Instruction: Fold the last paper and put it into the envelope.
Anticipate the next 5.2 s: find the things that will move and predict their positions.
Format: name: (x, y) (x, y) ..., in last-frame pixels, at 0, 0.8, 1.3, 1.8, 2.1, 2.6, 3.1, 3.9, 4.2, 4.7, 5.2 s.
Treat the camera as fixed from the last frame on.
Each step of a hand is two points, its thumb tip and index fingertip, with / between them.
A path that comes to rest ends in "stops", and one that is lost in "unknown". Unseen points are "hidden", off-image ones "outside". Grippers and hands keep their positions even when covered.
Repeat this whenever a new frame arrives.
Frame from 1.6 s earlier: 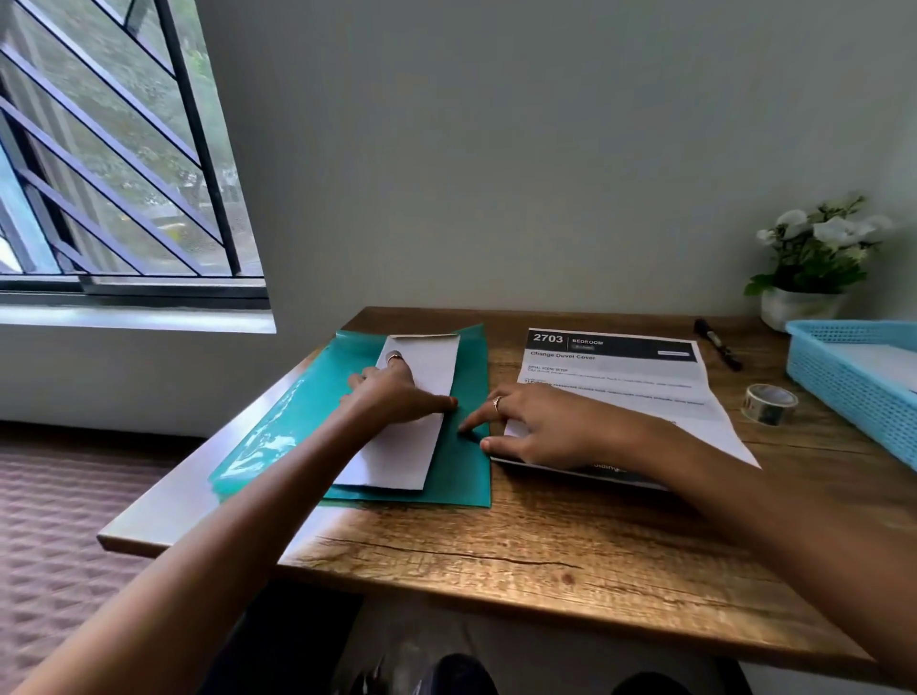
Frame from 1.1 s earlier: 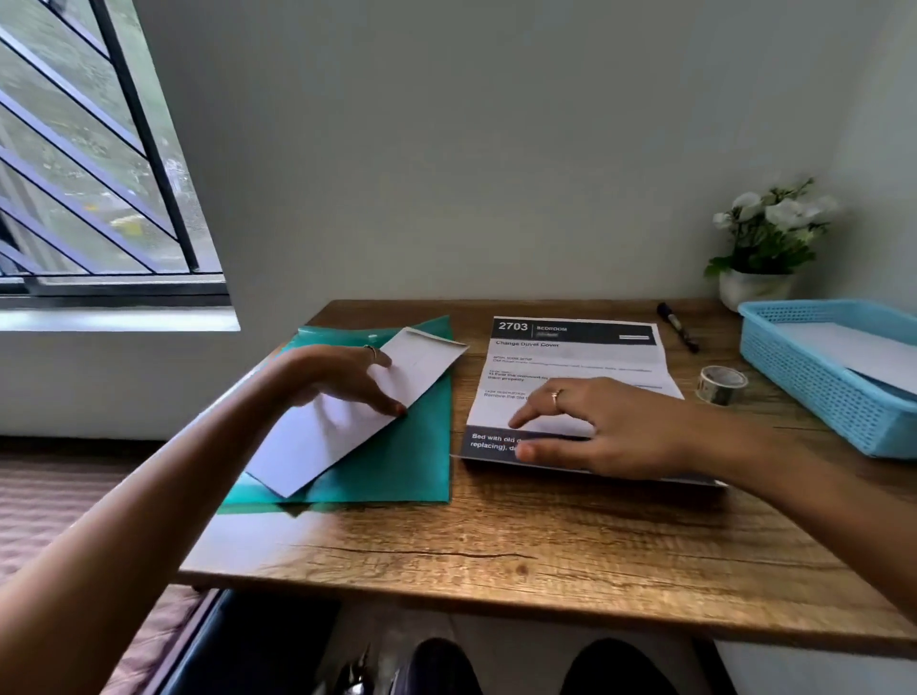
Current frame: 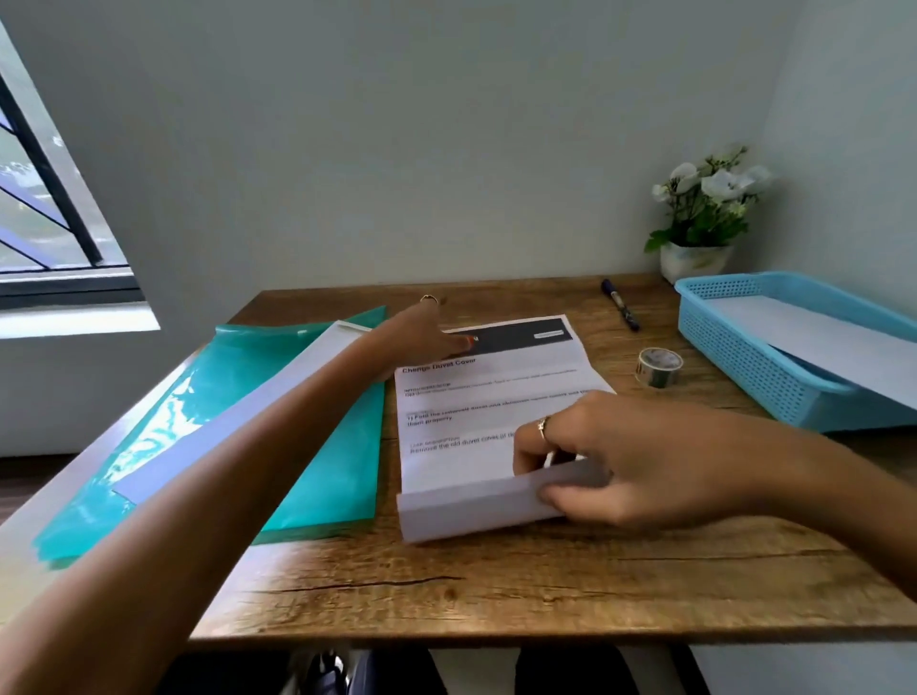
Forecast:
printed sheet of paper: (502, 416) (519, 430) (535, 448) (525, 460) (531, 462) (543, 450) (531, 379) (527, 411) (529, 424) (528, 449) (532, 438)
left hand: (476, 337)/(447, 301) (487, 377)/(481, 306) (518, 383)/(493, 367) (498, 412)/(507, 370) (499, 418)/(494, 370) (507, 420)/(501, 359) (469, 363)/(425, 300) (405, 364)/(444, 354) (488, 383)/(488, 360) (507, 423)/(512, 375) (519, 427)/(481, 378)
right hand: (524, 495)/(503, 492) (525, 384)/(504, 284) (549, 369)/(534, 359) (513, 421)/(494, 379) (537, 414)/(528, 368) (577, 410)/(569, 349) (588, 328)/(596, 310) (608, 413)/(586, 406) (616, 457)/(571, 434) (535, 438)/(501, 389) (539, 421)/(558, 382)

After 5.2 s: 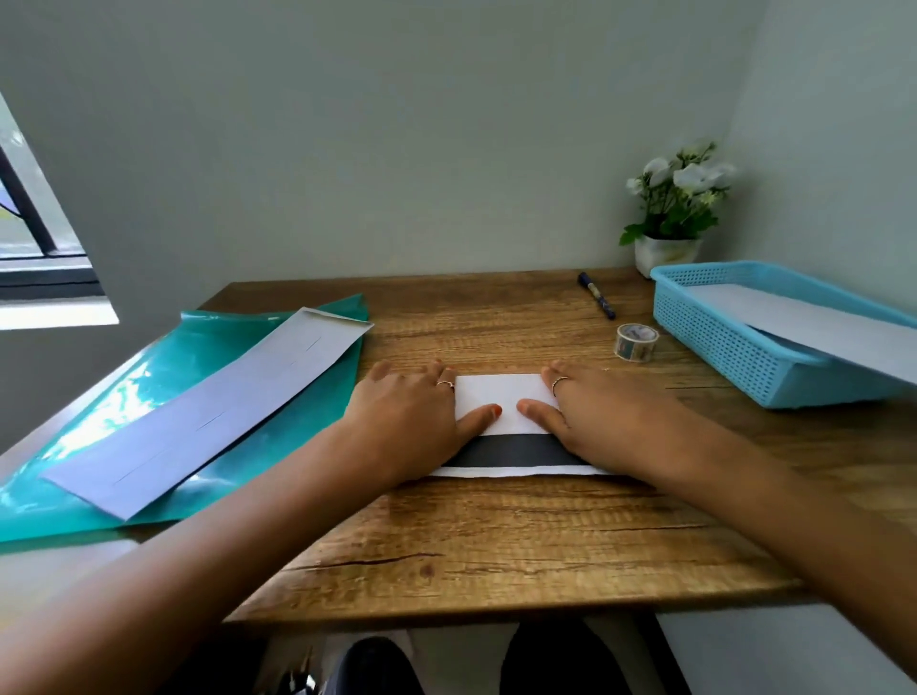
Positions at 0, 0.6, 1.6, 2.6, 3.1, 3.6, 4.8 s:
printed sheet of paper: (510, 426) (507, 412) (513, 406) (514, 400) (506, 404) (513, 400) (512, 376)
long white envelope: (222, 406) (222, 406) (222, 406) (222, 406) (222, 406) (222, 406) (236, 392)
left hand: (497, 407)/(458, 363) (464, 428)/(422, 373) (475, 427)/(452, 333) (477, 404)/(471, 391) (477, 411)/(467, 361) (470, 358)/(468, 341) (361, 347)/(289, 317)
right hand: (517, 400)/(536, 366) (559, 434)/(561, 371) (562, 436)/(571, 355) (562, 408)/(587, 405) (526, 402)/(552, 363) (523, 402)/(565, 340) (570, 363)/(570, 351)

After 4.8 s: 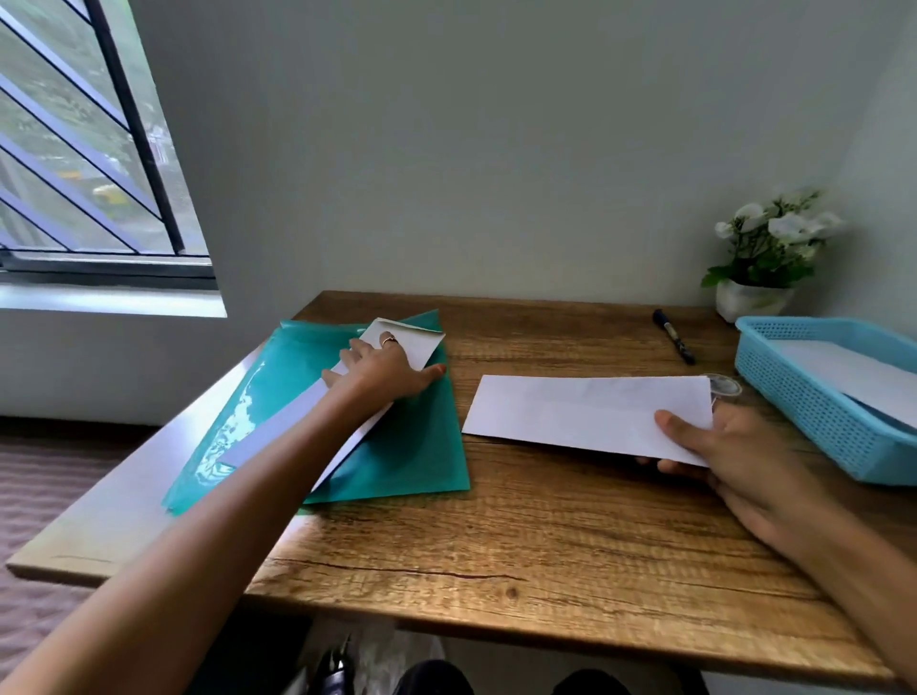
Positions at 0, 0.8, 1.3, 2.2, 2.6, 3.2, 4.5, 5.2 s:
printed sheet of paper: (590, 414) (604, 401) (613, 394) (574, 379) (578, 371) (562, 370) (547, 368) (622, 372)
long white envelope: (341, 401) (359, 382) (354, 376) (352, 371) (355, 371) (354, 372) (387, 352) (487, 360)
left hand: (445, 368)/(381, 332) (407, 387)/(427, 373) (474, 383)/(435, 352) (463, 386)/(451, 365) (458, 376)/(454, 383) (461, 376)/(466, 375) (502, 408)/(503, 316) (604, 412)/(585, 313)
right hand: (653, 411)/(650, 396) (667, 406)/(667, 394) (675, 399)/(677, 388) (623, 381)/(630, 374) (627, 362)/(633, 357) (614, 355)/(624, 349) (596, 360)/(604, 355) (607, 358)/(591, 358)

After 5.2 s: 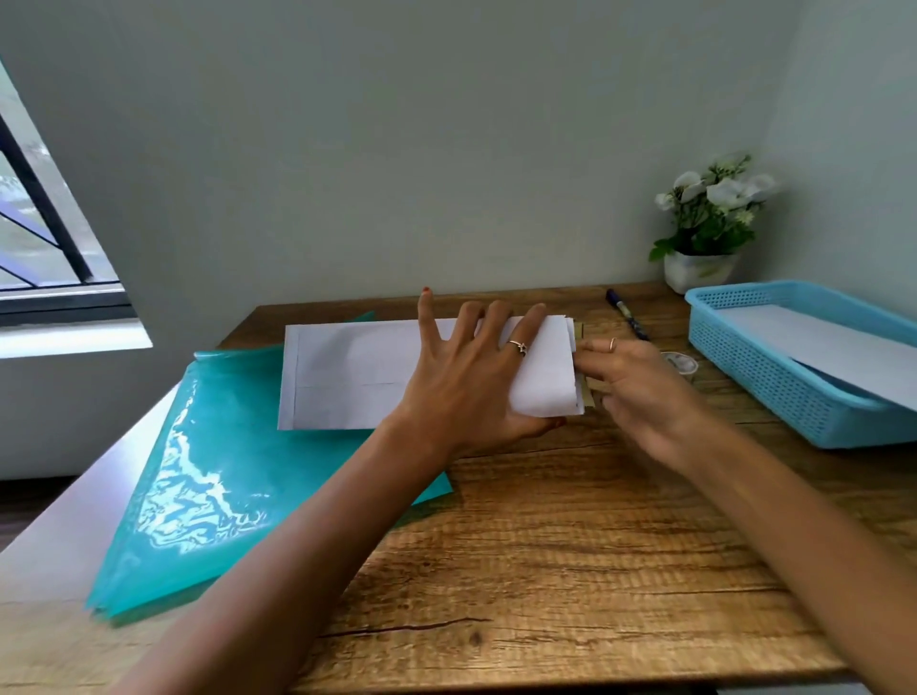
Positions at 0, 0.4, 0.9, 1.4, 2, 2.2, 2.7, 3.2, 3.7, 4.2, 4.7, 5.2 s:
long white envelope: (427, 373) (432, 376) (431, 377) (421, 380) (423, 388) (470, 442) (525, 488) (529, 498) (540, 511) (539, 495) (534, 468) (532, 397)
left hand: (561, 411)/(532, 306) (570, 422)/(548, 316) (563, 412)/(536, 309) (571, 401)/(519, 306) (599, 403)/(527, 274) (627, 392)/(537, 300) (549, 343)/(551, 346) (518, 362)/(531, 350) (534, 360)/(535, 366) (561, 352)/(549, 340) (590, 432)/(612, 338) (507, 324)/(489, 241)
right hand: (559, 352)/(542, 353) (551, 386)/(538, 372) (544, 394)/(536, 368) (566, 314)/(543, 321) (569, 343)/(580, 296) (591, 330)/(598, 297) (592, 339)/(591, 327) (580, 370)/(569, 349) (592, 373)/(566, 364) (595, 362)/(578, 354) (606, 329)/(585, 327) (581, 342)/(574, 340)

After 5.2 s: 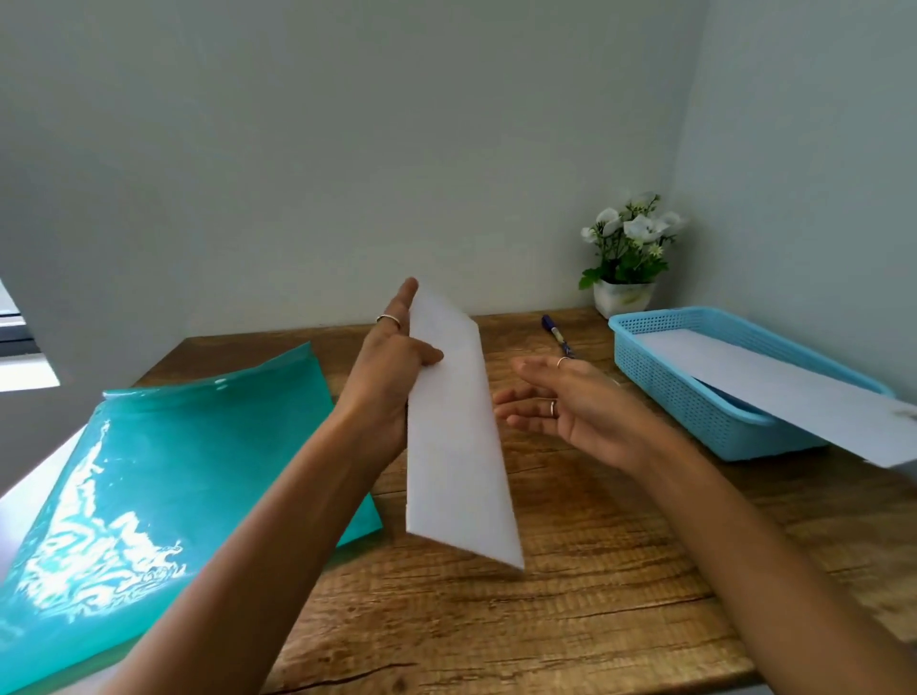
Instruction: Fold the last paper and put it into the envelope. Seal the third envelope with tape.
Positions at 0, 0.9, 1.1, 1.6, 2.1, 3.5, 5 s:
small roll of tape: (604, 391) (604, 391) (604, 394) (603, 401) (509, 388) (486, 387) (484, 396)
left hand: (437, 354)/(418, 273) (463, 398)/(440, 375) (466, 402)/(440, 375) (469, 396)/(445, 362) (499, 388)/(506, 340) (466, 368)/(479, 348) (474, 366)/(490, 353)
right hand: (511, 369)/(505, 367) (471, 413)/(466, 403) (528, 347)/(537, 353) (598, 403)/(607, 384) (526, 385)/(514, 376) (498, 386)/(492, 379) (493, 383)/(488, 358)

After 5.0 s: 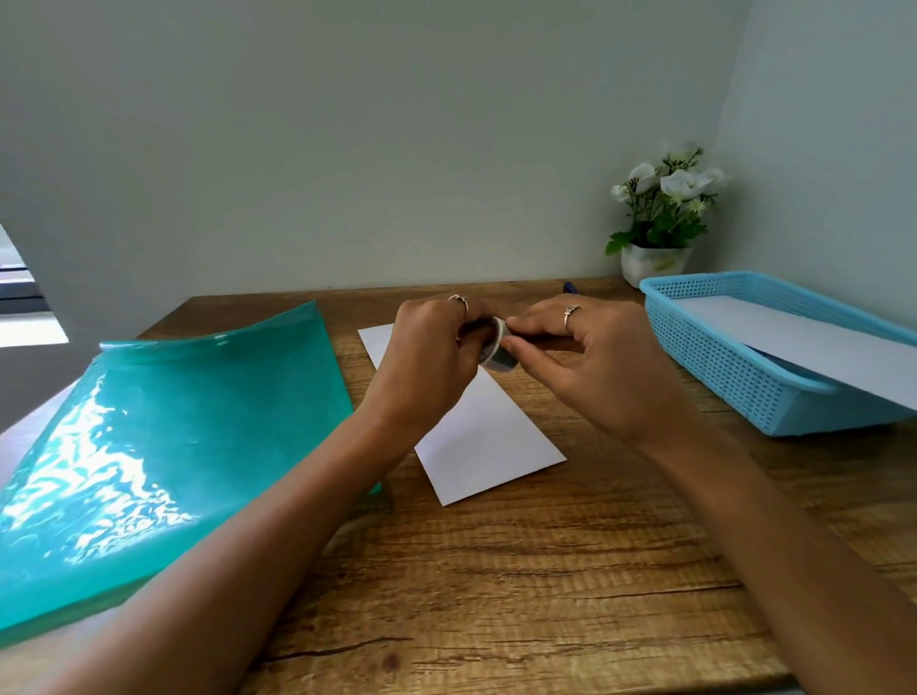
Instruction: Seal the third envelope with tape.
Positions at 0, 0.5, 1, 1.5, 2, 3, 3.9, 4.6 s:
small roll of tape: (497, 345) (488, 360) (493, 369) (489, 336) (492, 336) (491, 346) stops
left hand: (487, 320)/(506, 307) (482, 330)/(493, 335) (478, 346)/(491, 335) (491, 301)/(501, 324) (490, 287)/(493, 349) (485, 296)/(501, 348) (478, 298)/(501, 351) (475, 299)/(498, 355)
right hand: (508, 337)/(504, 310) (500, 351)/(486, 331) (506, 338)/(478, 314) (488, 348)/(490, 322) (481, 348)/(502, 326) (489, 343)/(492, 342) (488, 348)/(488, 351) (494, 349)/(491, 357)

